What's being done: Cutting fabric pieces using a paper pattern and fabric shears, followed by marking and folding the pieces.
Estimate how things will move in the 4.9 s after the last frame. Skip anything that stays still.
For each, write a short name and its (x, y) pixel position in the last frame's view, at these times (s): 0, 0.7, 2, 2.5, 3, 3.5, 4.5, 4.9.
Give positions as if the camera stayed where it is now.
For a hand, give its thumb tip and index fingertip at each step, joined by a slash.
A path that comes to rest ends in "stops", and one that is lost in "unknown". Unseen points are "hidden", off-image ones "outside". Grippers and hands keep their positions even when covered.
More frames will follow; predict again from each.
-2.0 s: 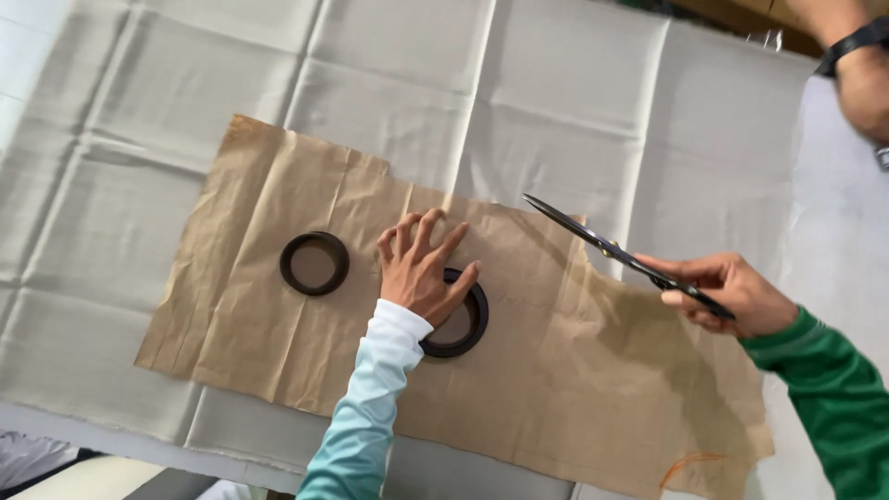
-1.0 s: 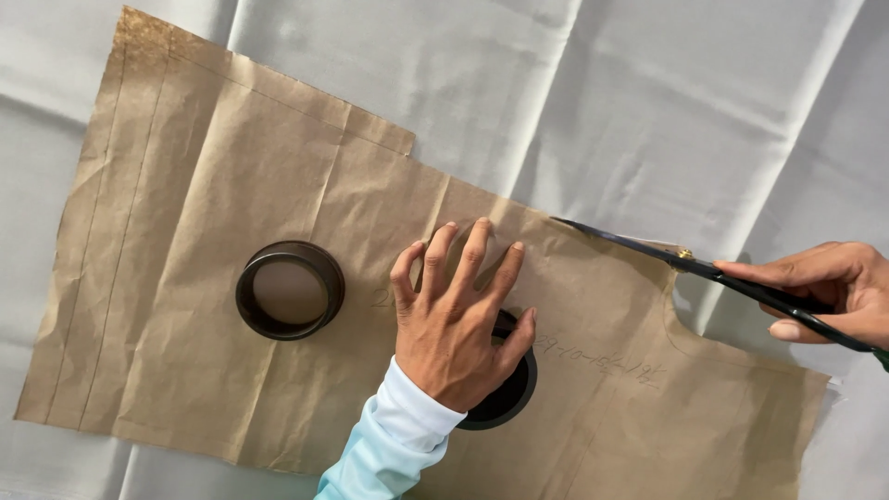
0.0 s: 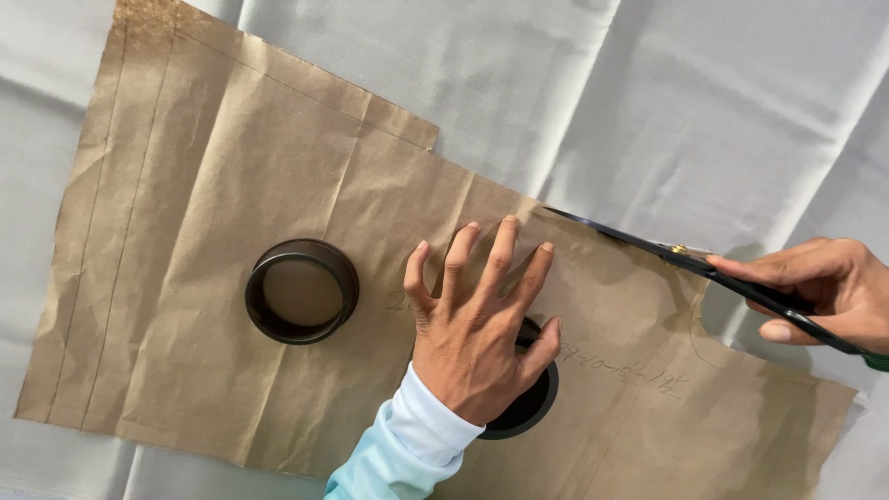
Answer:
black fabric shears with gold pivot: (685, 261) (661, 253) (624, 232) (609, 224) (598, 215) (601, 215) (558, 280) (448, 290)
left hand: (556, 316)/(543, 252) (554, 319)/(541, 253) (506, 270)/(498, 210) (453, 234)/(446, 189) (453, 237)/(443, 192) (449, 235)/(440, 191) (412, 239)/(429, 211) (388, 167)/(409, 155)
right hand: (761, 336)/(720, 260) (732, 330)/(695, 254) (696, 308)/(658, 236) (679, 302)/(643, 227) (667, 291)/(632, 220) (672, 293)/(635, 220) (597, 378)/(582, 300) (427, 385)/(457, 331)

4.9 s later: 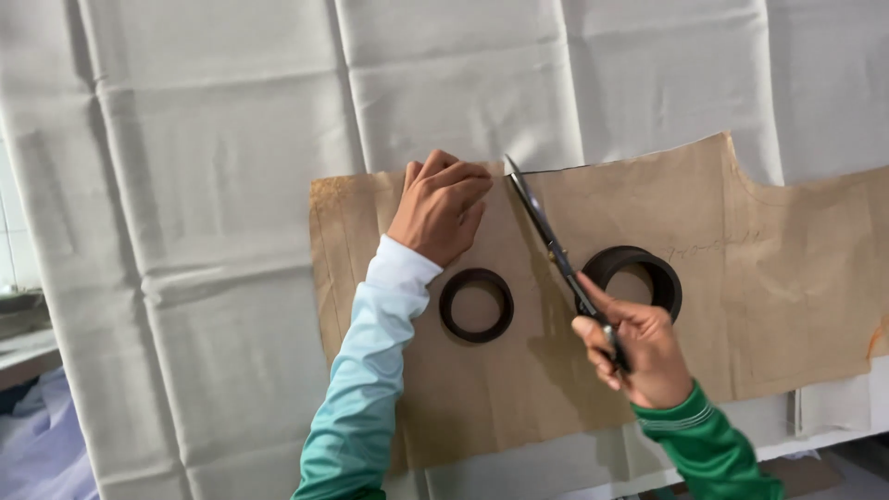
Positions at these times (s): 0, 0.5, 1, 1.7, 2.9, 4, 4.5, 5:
black fabric shears with gold pivot: (561, 260) (536, 275) (532, 283) (536, 282) (529, 275) (535, 274) (611, 222) (627, 159)
left hand: (478, 207)/(488, 192) (473, 200)/(482, 185) (469, 201)/(480, 187) (467, 199)/(480, 188) (470, 198)/(487, 183) (467, 201)/(485, 192) (453, 212)/(468, 204) (451, 211)/(471, 188)
right hand: (587, 325)/(582, 283) (527, 339)/(543, 288) (525, 348)/(534, 301) (531, 350)/(535, 305) (529, 344)/(530, 292) (521, 342)/(542, 291) (677, 271)/(636, 236) (708, 176)/(652, 147)

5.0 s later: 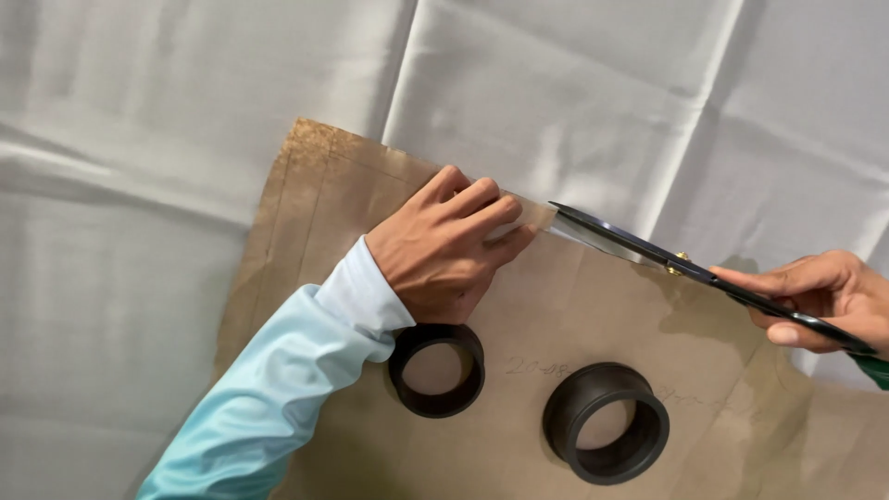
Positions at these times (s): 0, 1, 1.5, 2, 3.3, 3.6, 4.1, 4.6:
black fabric shears with gold pivot: (685, 267) (664, 255) (655, 259) (651, 251) (606, 230) (600, 229) (578, 221) (562, 207)
left hand: (481, 247)/(519, 232) (497, 243)/(501, 231) (493, 253)/(485, 243) (475, 272)/(482, 239) (447, 283)/(453, 225) (444, 284)/(451, 226) (448, 287)/(453, 226) (452, 292)/(455, 223)
right hand: (765, 338)/(720, 270) (742, 322)/(696, 253) (733, 327)/(687, 254) (722, 319)/(680, 249) (678, 303)/(636, 232) (669, 299)/(632, 233) (648, 292)/(612, 224) (633, 280)/(593, 211)

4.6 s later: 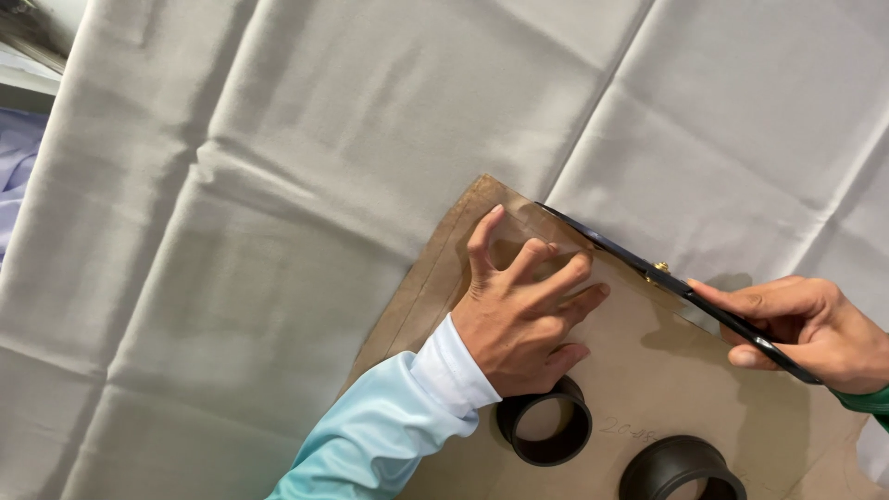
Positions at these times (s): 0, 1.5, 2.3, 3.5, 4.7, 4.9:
black fabric shears with gold pivot: (665, 279) (641, 258) (633, 249) (783, 357) outside outside
left hand: (577, 349)/(600, 290) (569, 346)/(600, 290) (569, 342)/(598, 289) (577, 344)/(610, 298) outside outside
right hand: (730, 362)/(698, 289) (705, 333)/(671, 265) (700, 325)/(663, 256) (837, 481)/(826, 395) outside outside

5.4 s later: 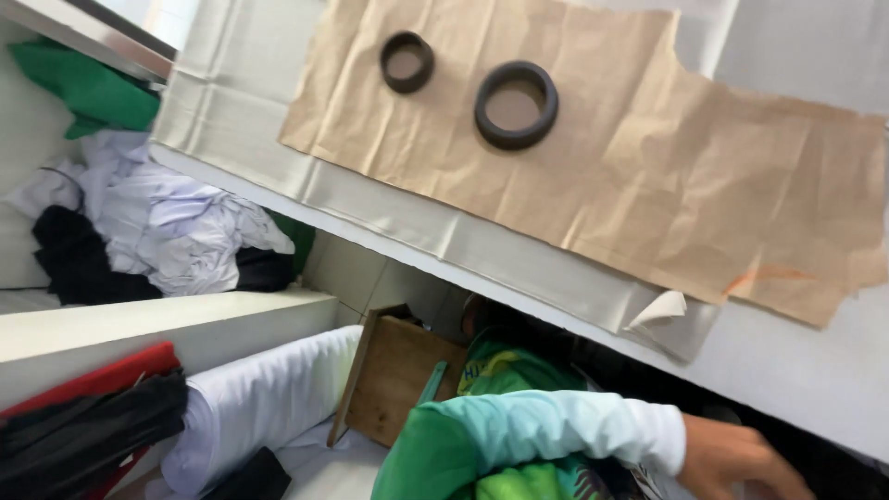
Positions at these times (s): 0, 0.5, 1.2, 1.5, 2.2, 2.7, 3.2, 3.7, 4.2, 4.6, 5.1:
black fabric shears with gold pivot: hidden hidden (288, 280) (278, 290) (261, 246) (262, 234) (260, 242) (266, 219) (273, 203) (275, 197) (278, 188)
left hand: outside (394, 349)/(416, 348) (236, 134)/(233, 124) stops

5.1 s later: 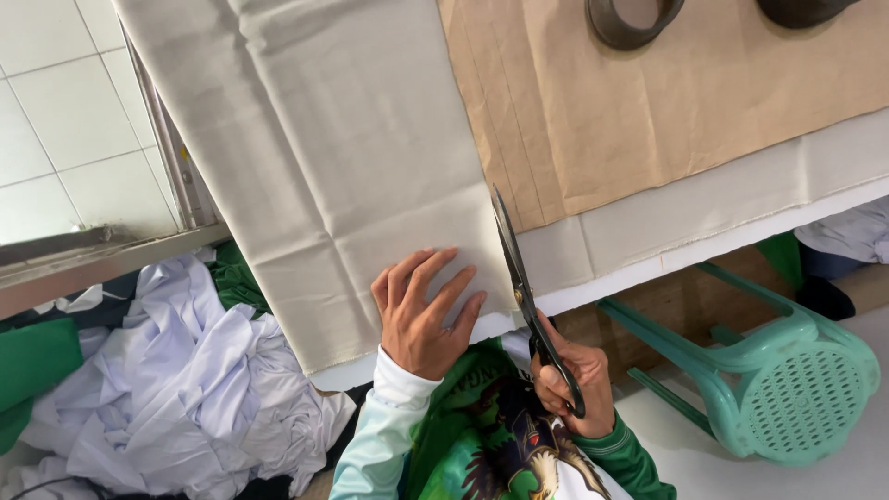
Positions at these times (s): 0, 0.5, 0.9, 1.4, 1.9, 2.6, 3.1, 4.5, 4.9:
black fabric shears with gold pivot: (526, 300) (523, 269) (516, 251) (505, 219) (498, 191) (477, 147) (472, 126) (444, 74) (440, 67)
left hand: (479, 285)/(472, 276) (478, 285)/(472, 274) (478, 286)/(472, 274) (480, 286)/(472, 274) (479, 285)/(471, 272) (474, 292)/(470, 268) (457, 288)/(461, 274) (438, 287)/(448, 278) (437, 286)/(447, 279)
right hand: (541, 373)/(536, 314) (538, 342)/(533, 285) (533, 322)/(530, 266) (530, 289)/(520, 235) (517, 263)/(514, 206) (499, 214)/(491, 170) (490, 194)/(486, 152) (454, 141)/(457, 100) (447, 149)/(456, 93)

